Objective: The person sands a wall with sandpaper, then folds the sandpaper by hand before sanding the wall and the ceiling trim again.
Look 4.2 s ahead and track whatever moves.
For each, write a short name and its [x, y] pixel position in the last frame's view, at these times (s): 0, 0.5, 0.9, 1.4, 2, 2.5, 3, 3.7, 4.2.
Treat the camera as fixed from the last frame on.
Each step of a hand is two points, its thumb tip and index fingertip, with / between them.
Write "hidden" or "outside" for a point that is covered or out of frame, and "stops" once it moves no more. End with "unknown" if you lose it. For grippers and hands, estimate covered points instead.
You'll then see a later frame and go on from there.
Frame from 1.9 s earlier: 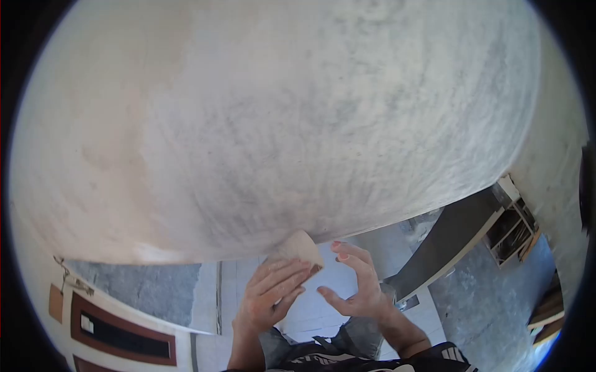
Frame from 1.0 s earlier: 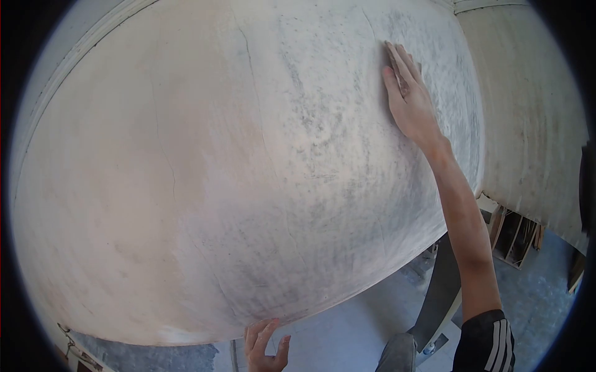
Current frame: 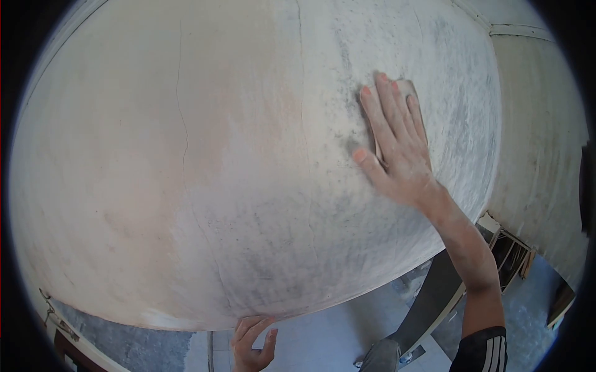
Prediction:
folded beige sandpaper sheet: [395, 119] [395, 127] [381, 156] [372, 138] [369, 109] [362, 150] [353, 176] [351, 123] [353, 133]
right hand: [354, 151]/[364, 90] [342, 146]/[371, 88] [319, 185]/[361, 117] [308, 165]/[351, 92] [295, 127]/[346, 64] [288, 174]/[340, 104] [290, 203]/[327, 137] [302, 127]/[324, 73] [310, 137]/[323, 89]

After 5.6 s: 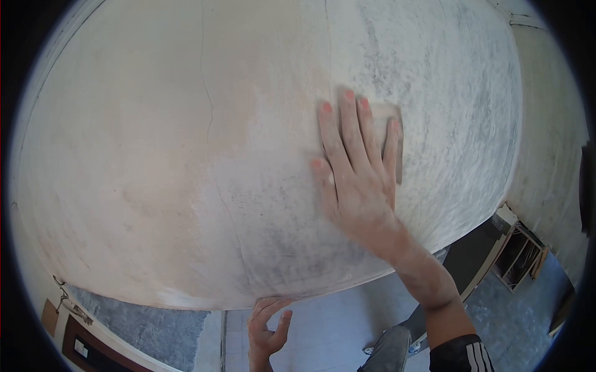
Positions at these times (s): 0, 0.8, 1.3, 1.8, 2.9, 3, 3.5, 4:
folded beige sandpaper sheet: [367, 144] [362, 157] [358, 127] [343, 121] [319, 165] [315, 140] [318, 152] [317, 198]
right hand: [320, 156]/[328, 106] [317, 169]/[320, 121] [309, 139]/[312, 88] [289, 135]/[296, 82] [280, 187]/[272, 141] [272, 161]/[263, 113] [277, 169]/[274, 124] [279, 214]/[275, 173]

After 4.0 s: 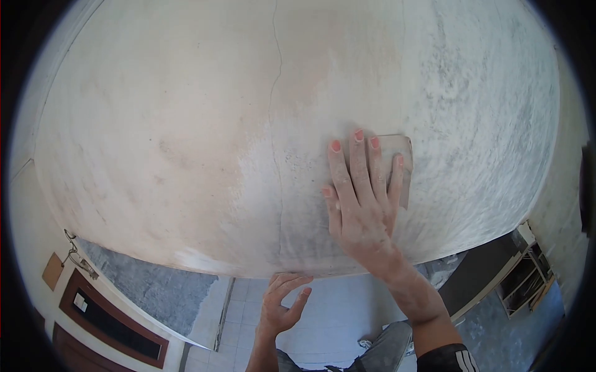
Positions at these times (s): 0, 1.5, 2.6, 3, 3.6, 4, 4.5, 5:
folded beige sandpaper sheet: [372, 173] [376, 107] [369, 180] [367, 187] [345, 123] [336, 125] [384, 145] [344, 128]
left hand: [307, 288]/[309, 279] [305, 286]/[304, 280] [300, 290]/[301, 282] [299, 293]/[299, 285] [309, 298]/[312, 292] [300, 295]/[304, 289] [267, 291]/[268, 283] [290, 293]/[290, 284]
right hand: [330, 183]/[334, 140] [317, 119]/[329, 71] [330, 192]/[328, 154] [327, 200]/[325, 162] [304, 154]/[289, 111] [304, 166]/[284, 133] [354, 175]/[329, 151] [320, 169]/[298, 141]

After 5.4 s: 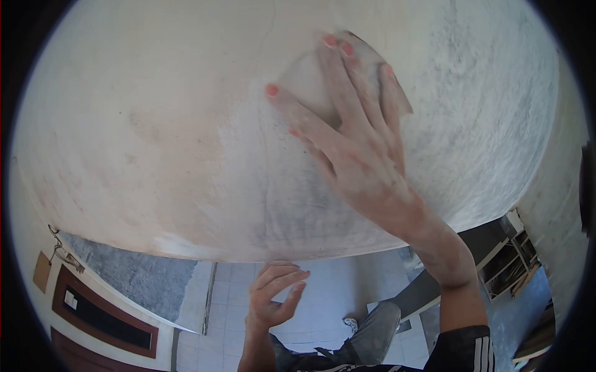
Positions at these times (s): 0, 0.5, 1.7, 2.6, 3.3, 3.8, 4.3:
folded beige sandpaper sheet: [343, 91] [357, 189] [365, 60] [394, 153] [408, 164] [318, 91] [292, 5]
left hand: [301, 282]/[305, 274] [398, 263]/[396, 202] [412, 104]/[396, 46] [413, 180]/[420, 144] [422, 182]/[434, 149] [345, 121]/[360, 70] [327, 29]/outside
right hand: [309, 143]/[284, 105] [324, 214]/[318, 182] [314, 339]/[313, 339] [317, 328]/[317, 330] [320, 324]/[319, 328] [317, 328]/[317, 329] [315, 327]/[315, 326]

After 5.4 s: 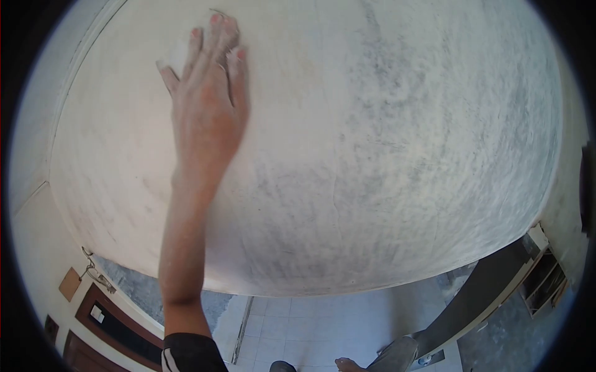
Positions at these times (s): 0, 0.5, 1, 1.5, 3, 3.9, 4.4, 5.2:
folded beige sandpaper sheet: [198, 61] [215, 92] [225, 137] [232, 159] [236, 179] [240, 146] [252, 96] [243, 60]
left hand: [241, 63]/[230, 27] [273, 97]/[267, 58] [277, 151]/[268, 112] [271, 163]/[270, 123] [273, 184]/[269, 147] [283, 164]/[282, 120] [305, 112]/[302, 66] [300, 93]/[296, 66]
right hand: [331, 355]/[332, 357] [330, 352]/[332, 354] [329, 350]/[330, 352] [328, 351]/[329, 354] [330, 363]/[333, 364] [327, 358]/[325, 360] [322, 306]/[307, 295] [174, 88]/[188, 76]

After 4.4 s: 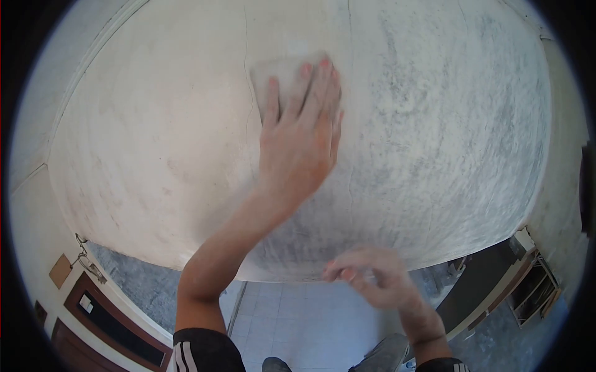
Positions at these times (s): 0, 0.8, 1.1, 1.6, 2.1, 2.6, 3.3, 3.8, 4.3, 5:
folded beige sandpaper sheet: [294, 95] [292, 65] [296, 70] [303, 79] [311, 89] [304, 88] [310, 122] [310, 120] [303, 122] hidden
left hand: [336, 113]/[337, 77] [330, 98]/[329, 76] [340, 122]/[334, 98] [364, 150]/[358, 113] [366, 135]/[359, 90] [354, 135]/[344, 89] [367, 166]/[360, 114] [366, 152]/[350, 106] [348, 170]/[337, 135] [337, 143]/[324, 105]
right hand: [341, 274]/[329, 264] [238, 77]/[244, 69] [260, 123]/[268, 109] [272, 127]/[269, 102] [253, 88]/[233, 30] [247, 110]/[226, 66] [272, 191]/[245, 142] [271, 190]/[242, 139] [263, 195]/[224, 161] [240, 158]/[213, 111]

